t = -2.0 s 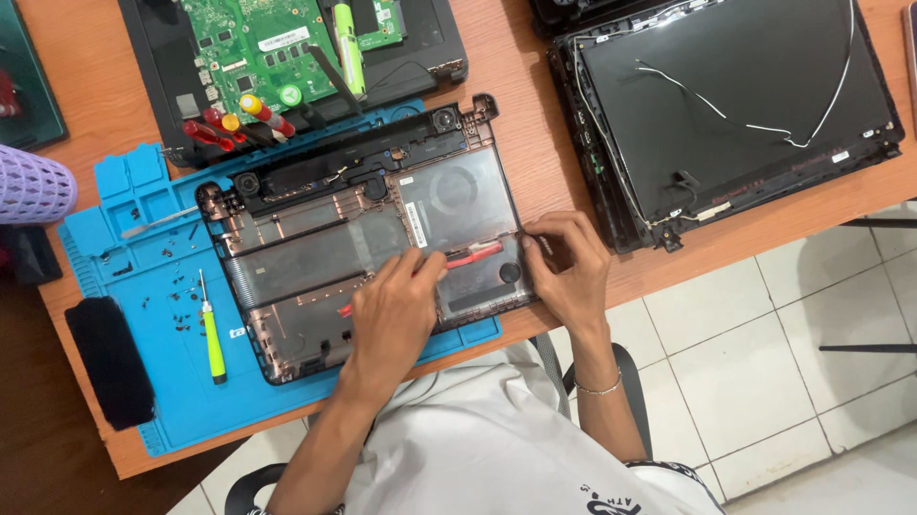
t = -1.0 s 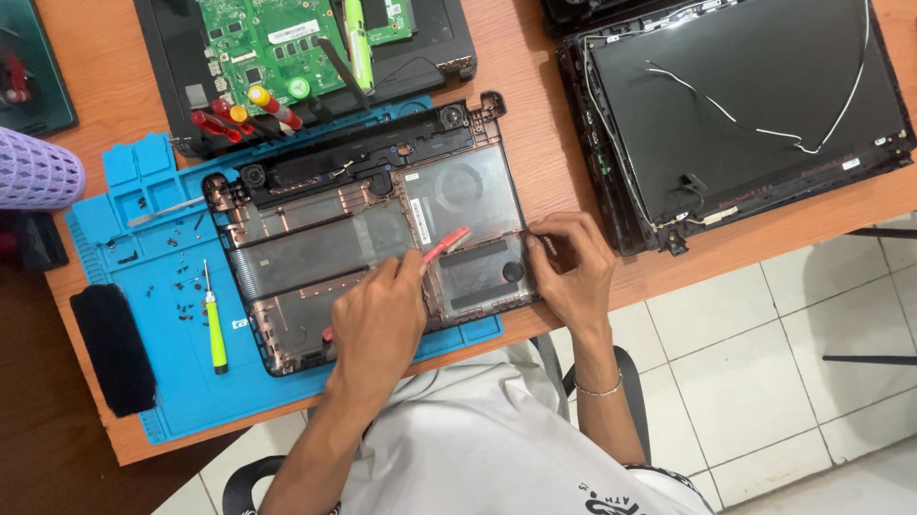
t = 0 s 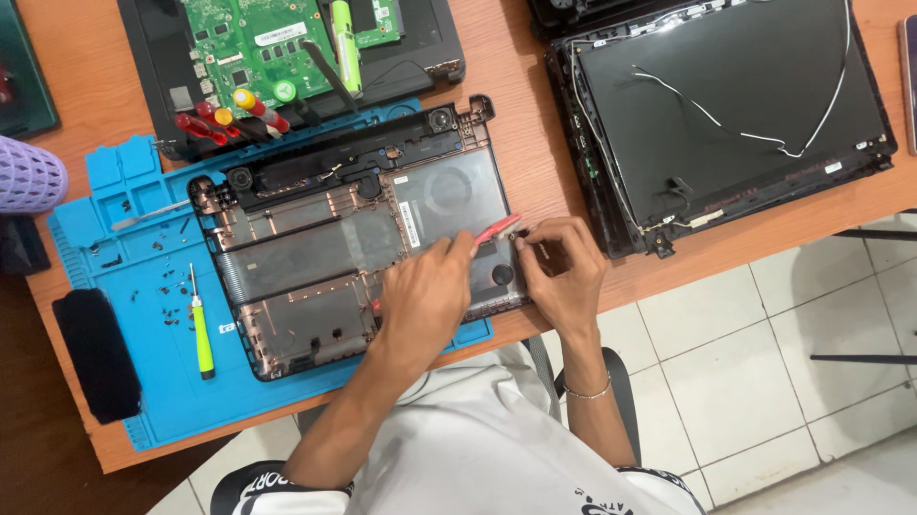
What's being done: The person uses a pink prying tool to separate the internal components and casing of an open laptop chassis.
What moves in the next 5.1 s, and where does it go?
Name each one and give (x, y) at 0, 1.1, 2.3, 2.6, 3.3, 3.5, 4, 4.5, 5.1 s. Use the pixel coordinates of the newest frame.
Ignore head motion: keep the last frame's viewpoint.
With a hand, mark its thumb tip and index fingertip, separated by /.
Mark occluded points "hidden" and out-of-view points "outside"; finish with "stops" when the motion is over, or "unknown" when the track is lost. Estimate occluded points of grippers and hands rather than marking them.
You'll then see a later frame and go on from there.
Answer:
pink toothbrush-like tool: (454, 256) (398, 286) (396, 276) (425, 272) (433, 250) (449, 257) (455, 255) (433, 269) (449, 264)
left hand: (469, 249)/(462, 256) (407, 286)/(405, 285) (409, 268)/(400, 277) (440, 265)/(434, 272) (446, 245)/(439, 251) (466, 250)/(461, 254) (472, 250)/(464, 252) (450, 262)/(442, 263) (467, 256)/(459, 257)
right hand: (521, 240)/(533, 238) (504, 249)/(498, 235) (522, 243)/(517, 230) (523, 244)/(530, 224) (522, 243)/(534, 225) (522, 244)/(533, 225) (523, 243)/(536, 224) (539, 243)/(538, 226) (543, 242)/(540, 225)

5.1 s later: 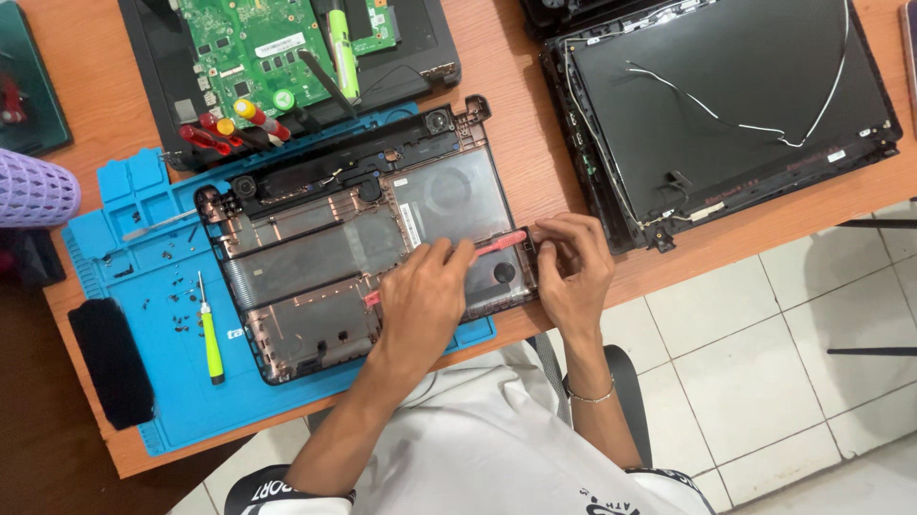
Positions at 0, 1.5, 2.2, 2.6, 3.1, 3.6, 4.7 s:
pink toothbrush-like tool: (453, 265) (438, 258) (458, 256) (415, 282) (409, 284) (411, 288) (383, 315)
left hand: (471, 257)/(462, 257) (455, 248)/(443, 260) (476, 247)/(466, 254) (430, 278)/(423, 283) (419, 280)/(416, 279) (420, 285)/(420, 280) (398, 307)/(390, 312)
right hand: (547, 241)/(543, 224) (536, 240)/(541, 225) (536, 240)/(542, 225) (525, 247)/(529, 227) (508, 252)/(511, 229) (510, 254)/(511, 230) (488, 262)/(481, 244)

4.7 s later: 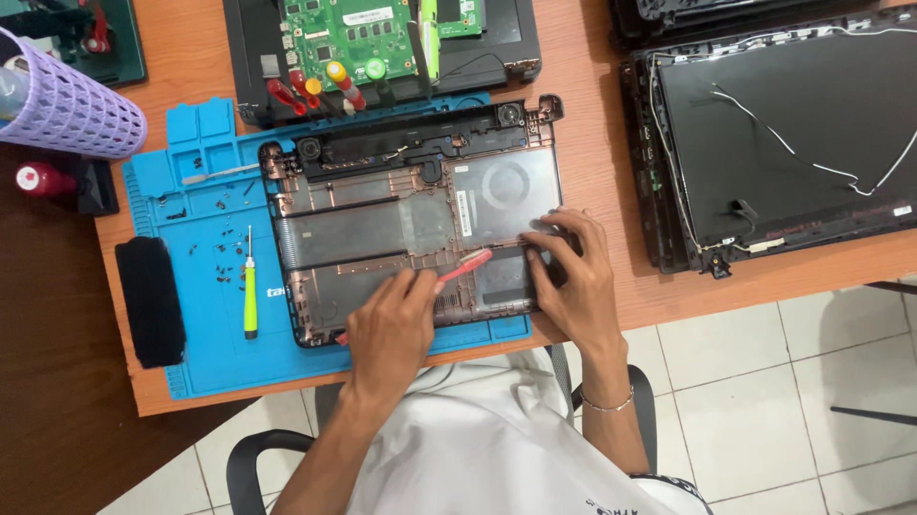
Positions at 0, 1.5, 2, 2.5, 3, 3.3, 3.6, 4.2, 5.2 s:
pink toothbrush-like tool: (421, 292) (404, 287) (402, 268) (398, 258) (395, 255) (396, 254) (392, 274) (396, 268) (391, 286)
left hand: (438, 286)/(429, 290) (417, 281)/(408, 292) (420, 264)/(408, 270) (415, 255)/(404, 259) (409, 253)/(401, 255) (407, 251)/(402, 250) (405, 270)/(400, 269) (411, 265)/(402, 267) (409, 282)/(397, 284)
right hand: (532, 255)/(530, 236) (518, 261)/(511, 241) stops

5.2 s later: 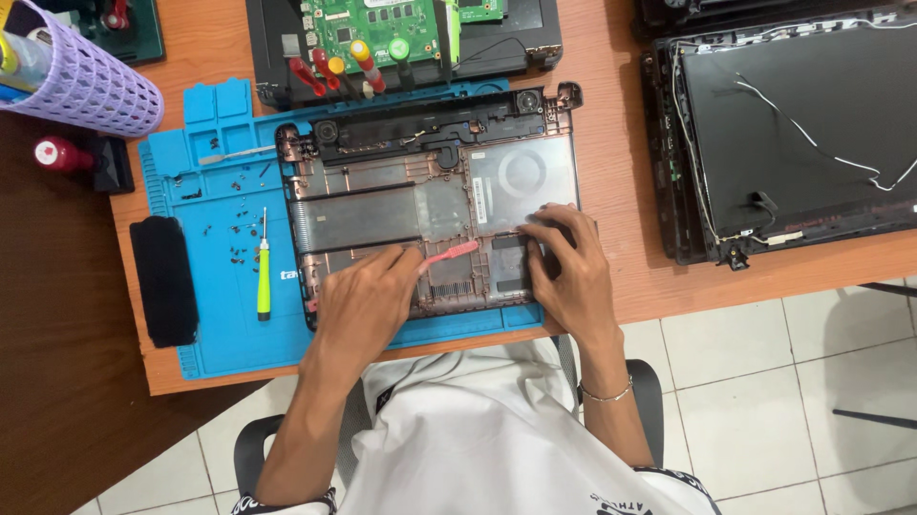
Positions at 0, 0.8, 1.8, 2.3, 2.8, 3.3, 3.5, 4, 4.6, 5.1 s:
pink toothbrush-like tool: (403, 272) (410, 278) (414, 280) (426, 271) (425, 279) (421, 275) (427, 274) (407, 276) stops
left hand: (421, 268)/(409, 270) (427, 275)/(415, 276) (429, 280)/(420, 282) (445, 269)/(430, 271) (425, 287)/(433, 278) (438, 269)/(425, 271) (434, 270)/(432, 268) (425, 274)/(411, 276) stops

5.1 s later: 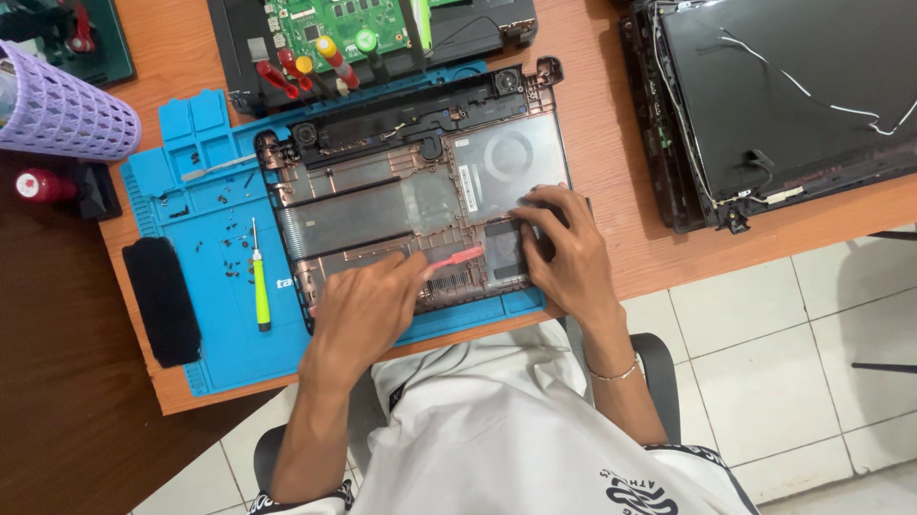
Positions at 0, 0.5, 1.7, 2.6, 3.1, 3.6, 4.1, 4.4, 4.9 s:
pink toothbrush-like tool: (407, 276) (412, 268) (413, 279) (418, 291) (414, 298) stops
left hand: (426, 274)/(413, 274) (430, 270)/(415, 271) (419, 277)/(411, 279) (421, 291)/(419, 292) (411, 301)/(418, 294) (423, 310)/(426, 304) (413, 303)/(416, 299) (413, 313)/(417, 302) (420, 305)/(421, 301)

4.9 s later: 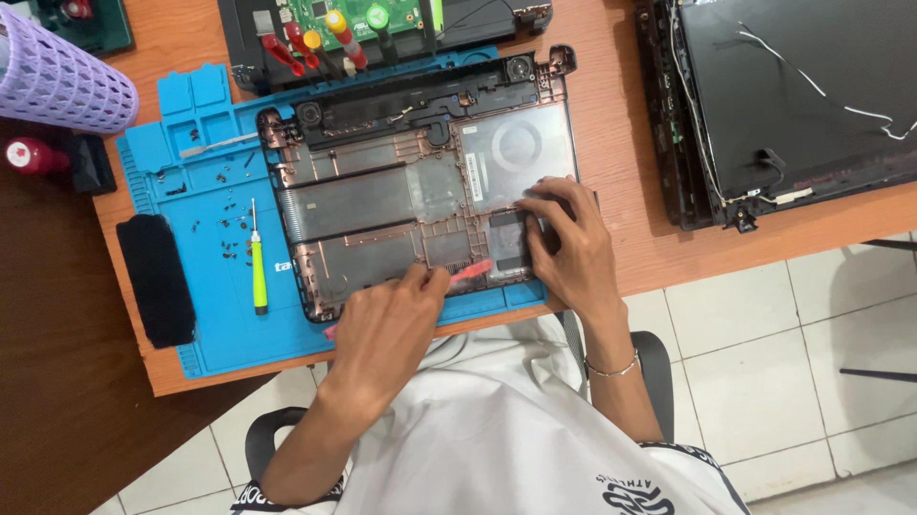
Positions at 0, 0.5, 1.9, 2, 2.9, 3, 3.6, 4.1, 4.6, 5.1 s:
pink toothbrush-like tool: (418, 295) (412, 275) (410, 255) (409, 254) (399, 262) (395, 259) (409, 261) (400, 252) (414, 251) (423, 257)
left hand: (422, 297)/(423, 293) (408, 279)/(416, 269) (430, 254)/(411, 258) (430, 252)/(417, 254) (416, 257)/(402, 260) (413, 253)/(399, 256) (424, 258)/(413, 256) (422, 248)/(407, 249) (432, 249)/(420, 248) (438, 255)/(425, 256)

